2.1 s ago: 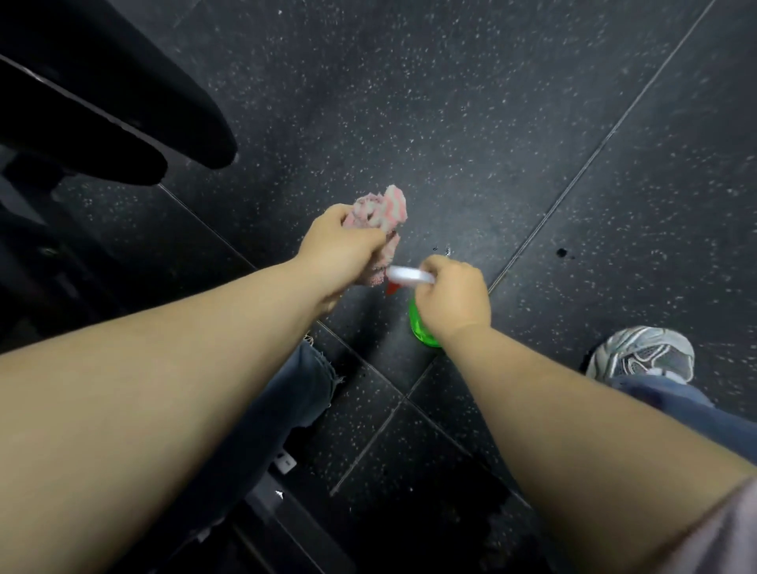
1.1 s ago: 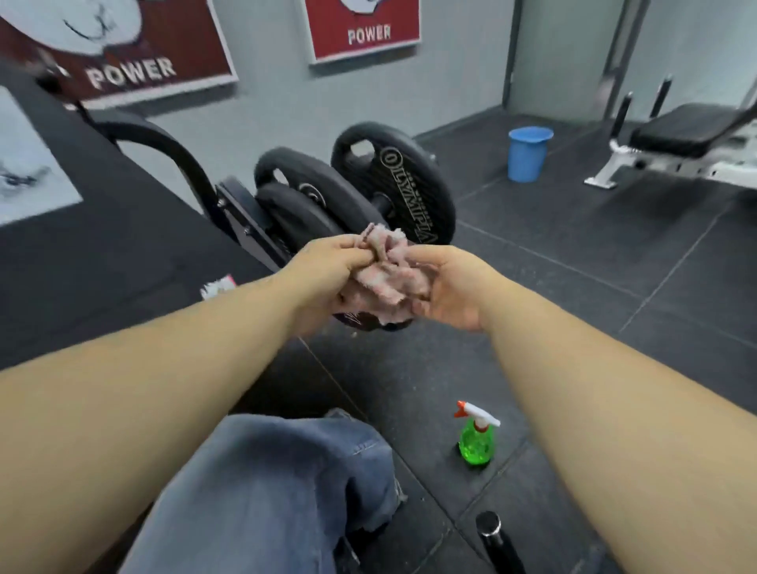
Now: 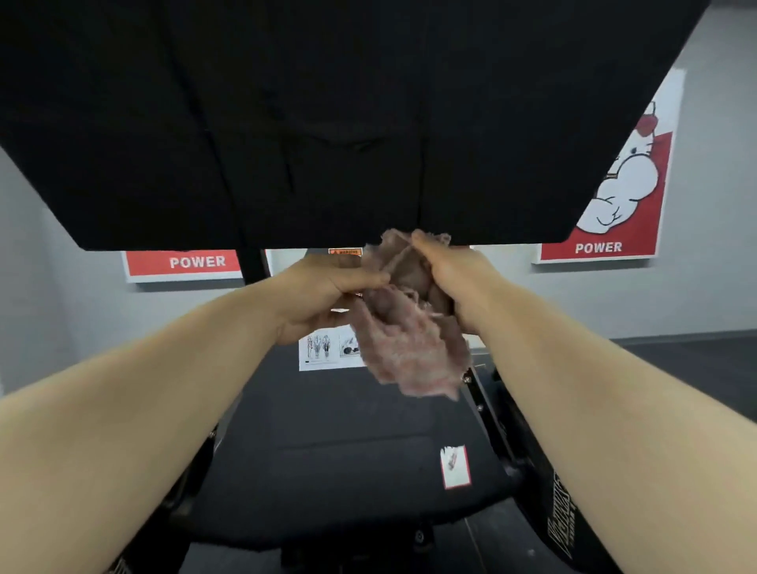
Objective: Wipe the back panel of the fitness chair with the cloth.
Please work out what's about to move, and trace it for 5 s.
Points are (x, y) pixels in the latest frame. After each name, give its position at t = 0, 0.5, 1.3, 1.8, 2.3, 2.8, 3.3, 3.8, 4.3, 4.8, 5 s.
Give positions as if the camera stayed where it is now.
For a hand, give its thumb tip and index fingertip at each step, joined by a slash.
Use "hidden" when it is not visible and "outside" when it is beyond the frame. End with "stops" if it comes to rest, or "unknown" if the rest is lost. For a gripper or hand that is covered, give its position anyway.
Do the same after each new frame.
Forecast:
pink cloth: (409, 317) (369, 303) (379, 342) (348, 328) (362, 274) (403, 228) outside outside outside outside outside
left hand: (390, 283)/(390, 283) (339, 231)/(351, 232) (316, 299)/(311, 287) (270, 302)/(261, 314) (350, 261)/(376, 258) (406, 206)/(415, 185) outside outside outside outside outside
right hand: (405, 229)/(400, 258) (384, 275)/(378, 283) (427, 300)/(418, 284) (424, 299)/(426, 304) (366, 235)/(353, 248) (400, 211)/(386, 198) outside outside outside outside outside

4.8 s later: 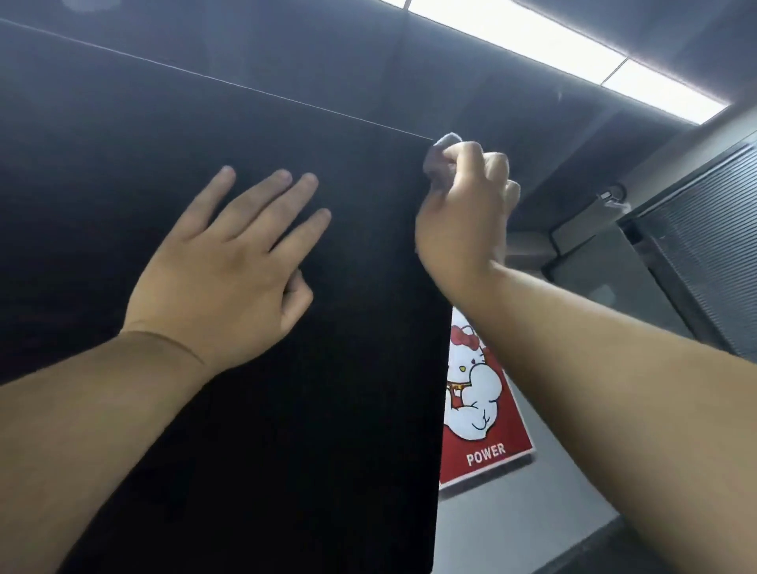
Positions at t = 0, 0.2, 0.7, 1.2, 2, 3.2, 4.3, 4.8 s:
pink cloth: (444, 169) (404, 286) (393, 279) (356, 258) (371, 199) (200, 183) (188, 301) (94, 236)
left hand: (294, 259)/(311, 198) (292, 258)/(311, 203) (291, 259)/(307, 208) (273, 280)/(285, 256) (177, 245)/(199, 180) outside/(13, 161) (143, 302)/(171, 289) (91, 297)/(128, 312)
right hand: (453, 179)/(450, 155) (407, 314)/(398, 277) (406, 302)/(385, 273) (375, 281)/(359, 257) (364, 168)/(359, 176) (204, 222)/(196, 147) (250, 284)/(276, 185) (146, 316)/(194, 203)

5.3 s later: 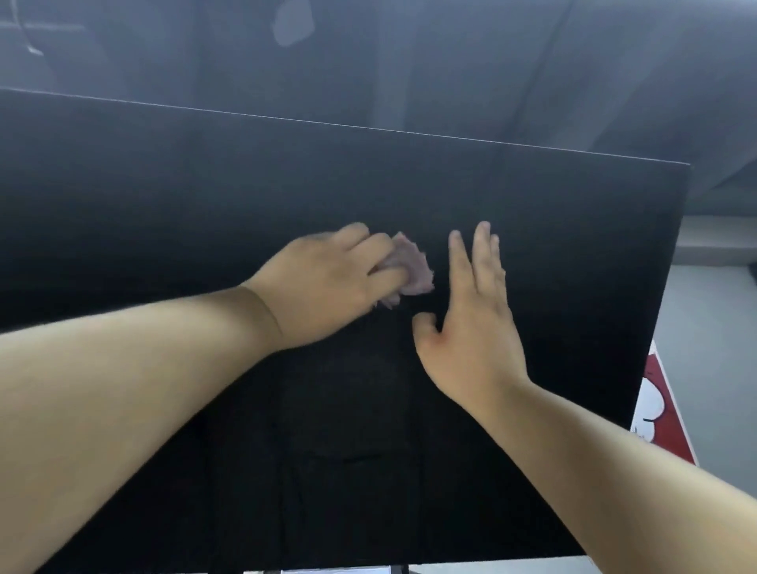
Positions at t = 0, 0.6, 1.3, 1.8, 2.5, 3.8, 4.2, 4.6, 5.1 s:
pink cloth: (401, 266) (329, 165) (291, 205) (254, 205) (210, 218) (167, 218) (94, 115) (36, 99) (5, 180)
left hand: (371, 275)/(386, 262) (295, 192)/(325, 155) (265, 229)/(279, 197) (233, 223)/(251, 191) (208, 248)/(228, 248) (143, 246)/(166, 226) (64, 136)/(82, 115) outside/(30, 109) outside
right hand: (428, 311)/(455, 227) (368, 300)/(388, 207) (317, 276)/(330, 176) (285, 295)/(285, 198) (245, 323)/(233, 230) (210, 285)/(201, 189) (194, 286)/(186, 190) (181, 293)/(184, 194) (99, 312)/(88, 214)

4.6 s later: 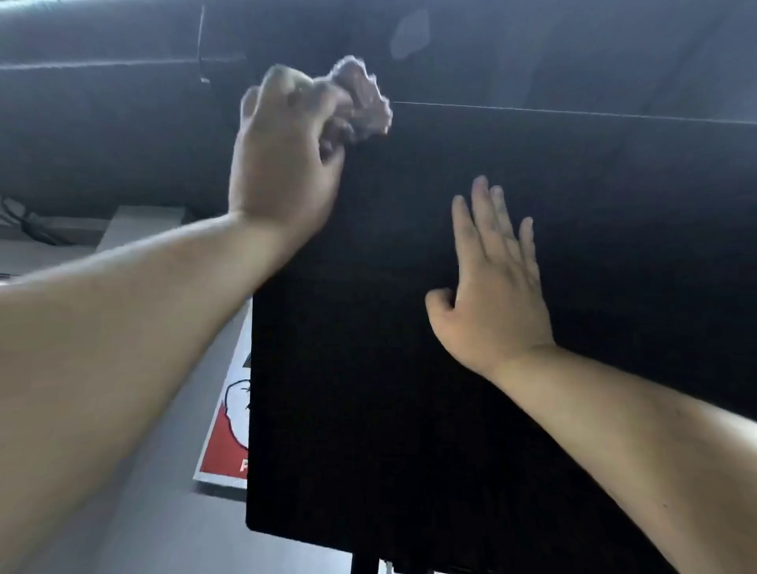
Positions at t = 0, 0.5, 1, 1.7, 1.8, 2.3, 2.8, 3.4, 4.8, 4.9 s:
pink cloth: (355, 102) (314, 175) (273, 266) (264, 310) (294, 250) (293, 200) (299, 266) (378, 302) (607, 338) (601, 343)
left hand: (323, 137)/(341, 112) (283, 204)/(303, 179) (243, 292)/(268, 263) (235, 321)/(244, 309) (202, 328)/(230, 310) (229, 316)/(275, 322) (237, 323)/(261, 302) (313, 330)/(332, 253) (541, 336)/(558, 260) (557, 346)/(573, 276)
right hand: (439, 284)/(458, 187) (369, 297)/(373, 206) (354, 318)/(362, 231) (263, 315)/(260, 293) (297, 268)/(287, 258) (306, 218)/(286, 204) (320, 290)/(298, 266) (402, 313)/(376, 296) (640, 350)/(616, 310) (626, 367)/(611, 313)

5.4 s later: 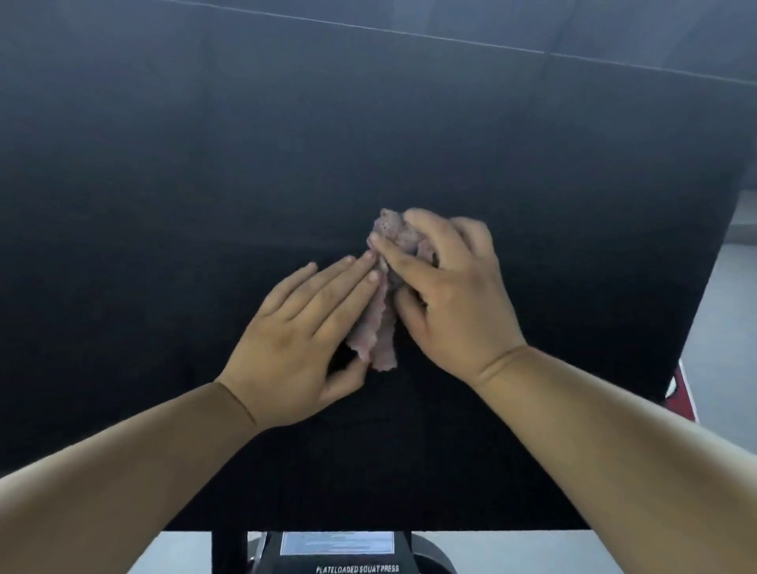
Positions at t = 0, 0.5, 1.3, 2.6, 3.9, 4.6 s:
pink cloth: (390, 272) (385, 242) (441, 278) (593, 233) (707, 284) (649, 441)
left hand: (367, 338)/(372, 262) (348, 255)/(367, 236) (422, 286)/(452, 277) (592, 266)/(599, 244) (705, 280)/(691, 264) (668, 453)/(648, 437)
right hand: (399, 273)/(377, 238) (403, 242)/(391, 208) (548, 280)/(532, 269) (702, 277)/(645, 282) (749, 289)/(649, 309) (733, 329)/(624, 343)

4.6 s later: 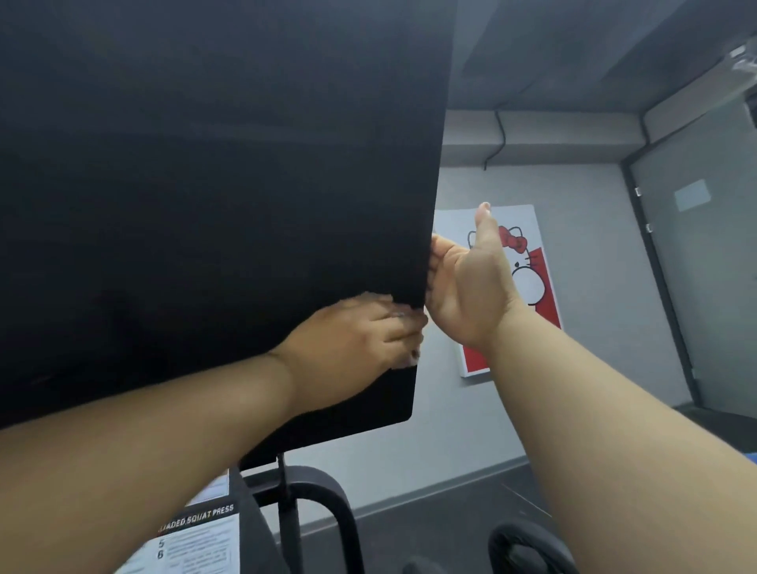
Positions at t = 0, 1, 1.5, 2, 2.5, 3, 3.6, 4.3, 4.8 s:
pink cloth: (406, 331) (375, 353) (330, 322) (254, 289) (106, 244) (46, 322) outside outside outside
left hand: (412, 339)/(413, 328) (373, 366)/(384, 354) (333, 348)/(345, 344) (254, 316)/(271, 305) (114, 275)/(152, 268) (3, 334)/(58, 281) outside outside outside
right hand: (476, 207)/(394, 238) (457, 204)/(383, 235) (439, 207)/(374, 241) (353, 254)/(403, 187) (278, 312)/(265, 224) (128, 343)/(89, 265) outside outside outside

